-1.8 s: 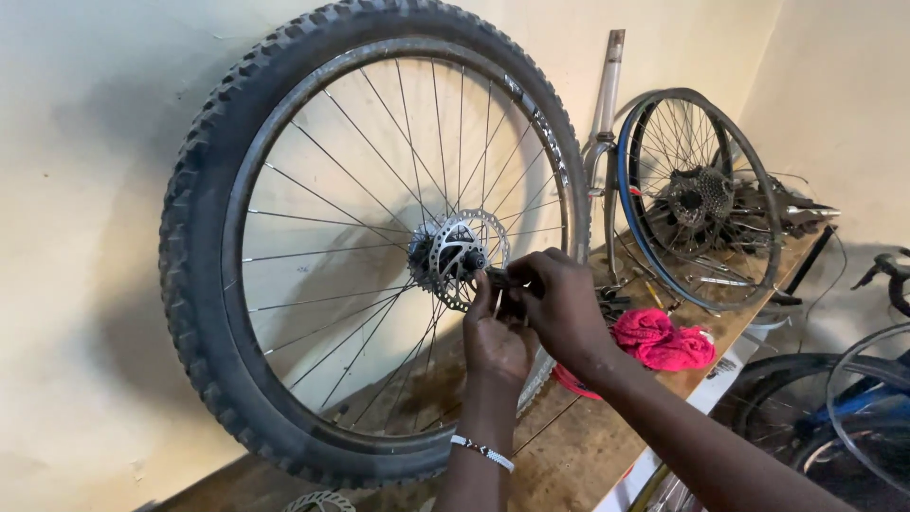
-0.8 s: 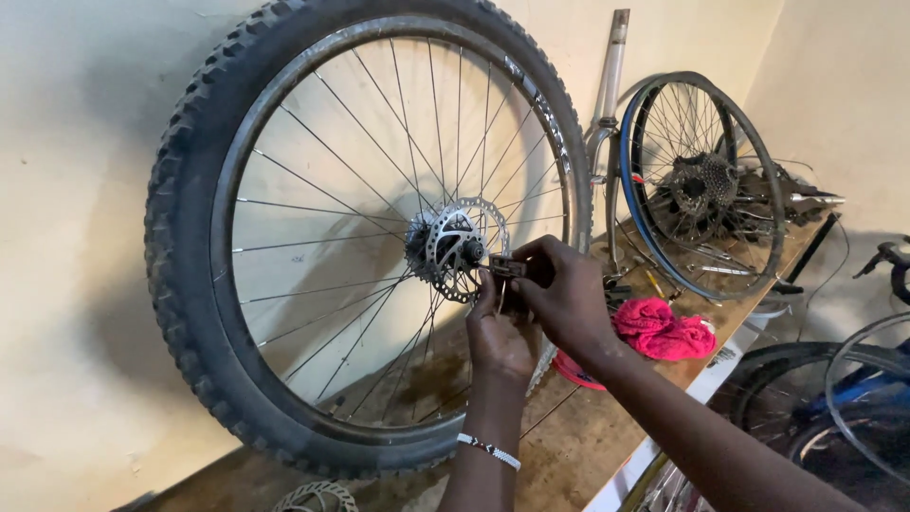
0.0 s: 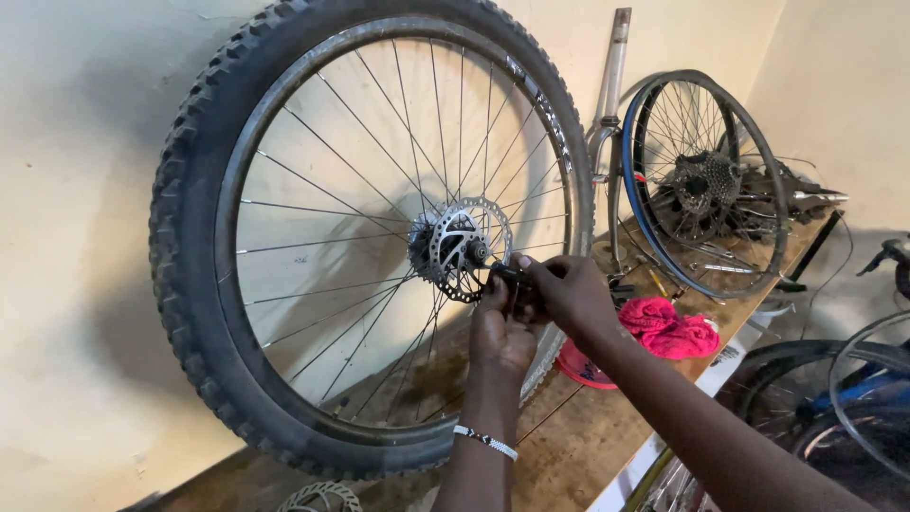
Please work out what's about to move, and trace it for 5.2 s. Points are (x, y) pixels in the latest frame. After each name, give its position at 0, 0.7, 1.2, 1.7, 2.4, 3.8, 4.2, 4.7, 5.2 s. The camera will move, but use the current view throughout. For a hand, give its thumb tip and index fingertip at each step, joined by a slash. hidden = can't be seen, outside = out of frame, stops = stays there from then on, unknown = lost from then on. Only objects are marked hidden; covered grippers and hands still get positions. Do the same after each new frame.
black folding multi-tool: (512, 279) (513, 285) (512, 279) (510, 289) (517, 280) (567, 321) (620, 367) (630, 377) (604, 367)
left hand: (503, 273)/(504, 265) (496, 271)/(500, 266) (503, 275)/(511, 266) (483, 268)/(512, 270) (494, 271)/(500, 271) (544, 314)/(549, 323) (589, 369)/(588, 374) (589, 381)/(606, 375) (574, 369)/(572, 376)
right hand: (519, 264)/(526, 286) (536, 284)/(512, 276) (509, 278)/(527, 271) (522, 284)/(511, 280) (511, 285)/(521, 289) (591, 321)/(577, 308) (637, 374)/(633, 360) (641, 388)/(637, 377) (612, 380)/(618, 368)

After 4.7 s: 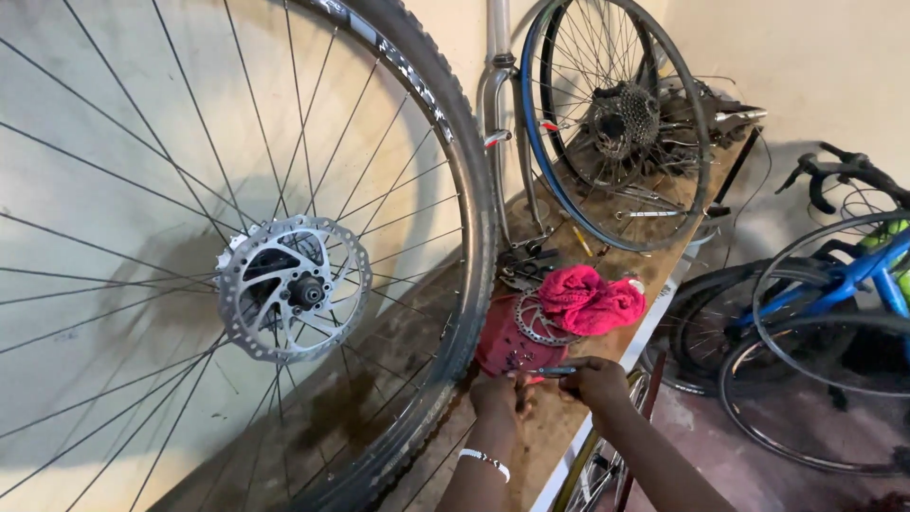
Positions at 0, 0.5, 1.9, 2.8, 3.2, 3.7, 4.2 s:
bicycle wheel with knobby tire and disc rotor: (213, 270) (213, 270) (211, 291) (255, 250) (251, 252) stops
black folding multi-tool: (555, 373) (525, 367) (404, 380) (408, 201) (420, 274) (400, 304) (366, 316)
left hand: (511, 383)/(527, 377) (494, 372)/(491, 384) (118, 285)/(89, 303) (256, 351)/(236, 378) (264, 354)/(253, 383) (260, 353)/(225, 349) (268, 351)/(224, 352)
right hand: (568, 383)/(563, 370) (535, 381)/(540, 367) (410, 340)/(397, 354) (400, 152)/(384, 184) (412, 271)/(406, 260) (392, 307)/(371, 295) (337, 325)/(338, 307)

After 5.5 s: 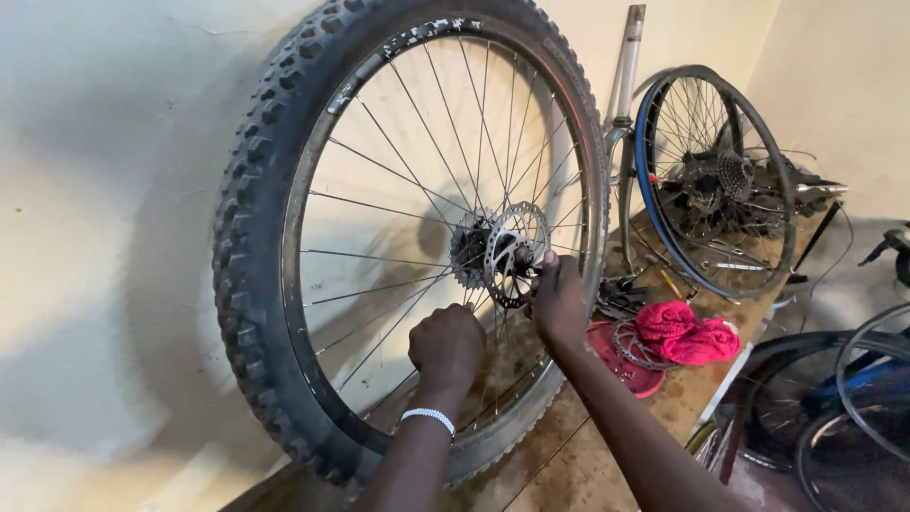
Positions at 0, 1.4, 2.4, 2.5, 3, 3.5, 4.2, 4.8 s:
black folding multi-tool: (539, 274) (529, 268) (529, 267) (527, 265) (523, 261) stops
left hand: (468, 305)/(459, 329) (465, 315)/(463, 332) (463, 316)/(464, 336) (464, 317)/(464, 339) (462, 313)/(465, 333) (454, 331)/(466, 339) (452, 339)/(466, 343) (460, 336)/(459, 344)
right hand: (554, 258)/(543, 274) (540, 258)/(528, 287) (530, 259)/(531, 283) (535, 242)/(532, 271) (547, 244)/(519, 277) (545, 242)/(522, 273) (540, 238)/(519, 278) (531, 241)/(517, 265)

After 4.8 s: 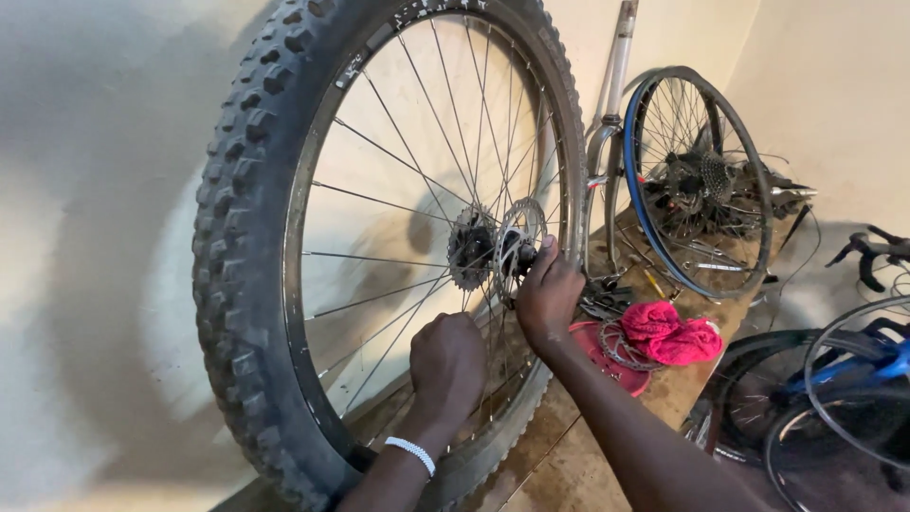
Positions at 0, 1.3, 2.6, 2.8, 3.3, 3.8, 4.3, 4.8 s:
bicycle wheel with knobby tire and disc rotor: (429, 242) (431, 245) (431, 243) (434, 241) (432, 237) (430, 234) (437, 244) (448, 240)
black folding multi-tool: (530, 259) (530, 259) (529, 256) (527, 250) (527, 255) (526, 249) (532, 254) (563, 262)
left hand: (464, 344)/(462, 352) (460, 341)/(468, 349) (462, 338)/(472, 344) (466, 330)/(470, 339) (482, 339)/(463, 336) (464, 333)/(471, 341) (469, 347)/(475, 347) (470, 351)/(480, 350)
right hand: (545, 242)/(525, 268) (562, 249)/(550, 265) (563, 242)/(539, 266) (561, 239)/(526, 264) (558, 233)/(527, 268) (554, 229)/(533, 261) (549, 230)/(528, 255) (562, 260)/(551, 282)

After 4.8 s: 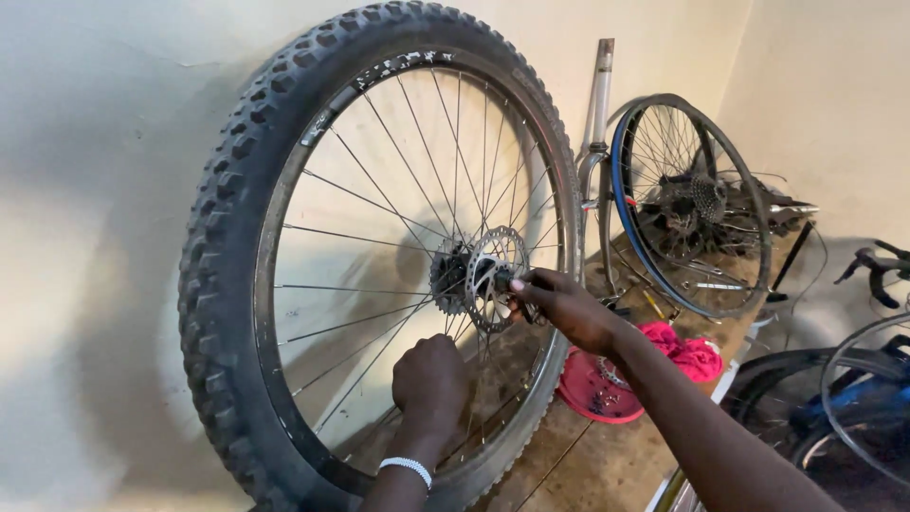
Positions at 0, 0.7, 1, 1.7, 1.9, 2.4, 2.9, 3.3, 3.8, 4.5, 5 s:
black folding multi-tool: (518, 283) (517, 287) (524, 286) (527, 298) (540, 297) (548, 304) (539, 300) (546, 309) (547, 302) (550, 307) (548, 296)
left hand: (441, 370)/(451, 368) (454, 359)/(445, 365) (458, 338)/(445, 361) (519, 307)/(531, 321) (526, 294)/(538, 308) (529, 281)/(538, 301) (519, 291)/(532, 294) (523, 284)/(536, 287) (521, 298)/(534, 286) (539, 288)/(546, 303) (533, 295)/(546, 307)
right hand: (513, 281)/(509, 302) (516, 313)/(522, 310) (517, 286)/(523, 304) (525, 311)/(529, 297) (538, 311)/(544, 297) (541, 315)/(547, 281) (549, 309)/(543, 294) (544, 315)/(539, 296) (542, 302)/(555, 289) (564, 313)/(556, 301) (559, 304)/(563, 289)

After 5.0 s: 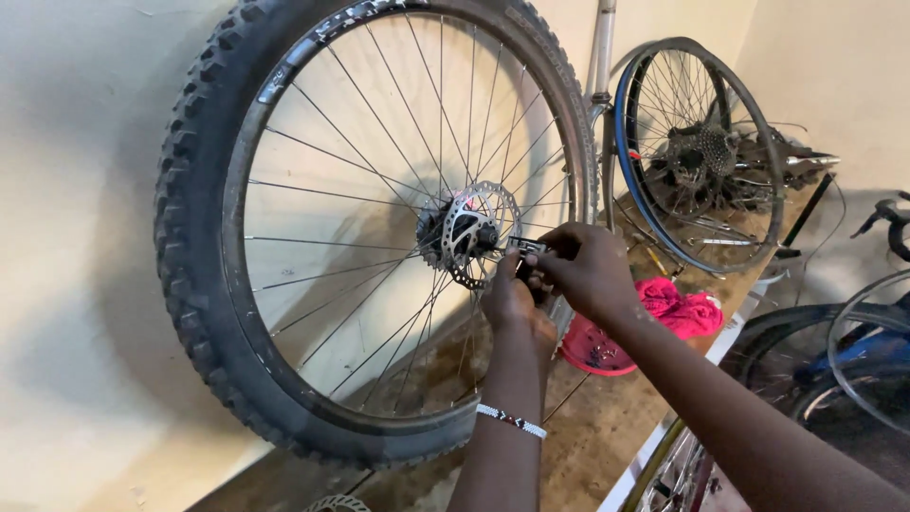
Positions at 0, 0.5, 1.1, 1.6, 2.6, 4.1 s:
black folding multi-tool: (528, 252) (524, 262) (531, 264) (529, 270) (521, 268) (529, 250)
left hand: (513, 250)/(526, 263) (500, 248)/(526, 252) (513, 247)/(521, 265) (509, 230)/(526, 247) (498, 260)/(511, 259) (515, 243)/(513, 252)
right hand: (537, 259)/(542, 244) (538, 260)/(531, 255) (548, 247)/(542, 263) (547, 280)/(532, 260) (543, 264)/(535, 257) (535, 246)/(549, 244)

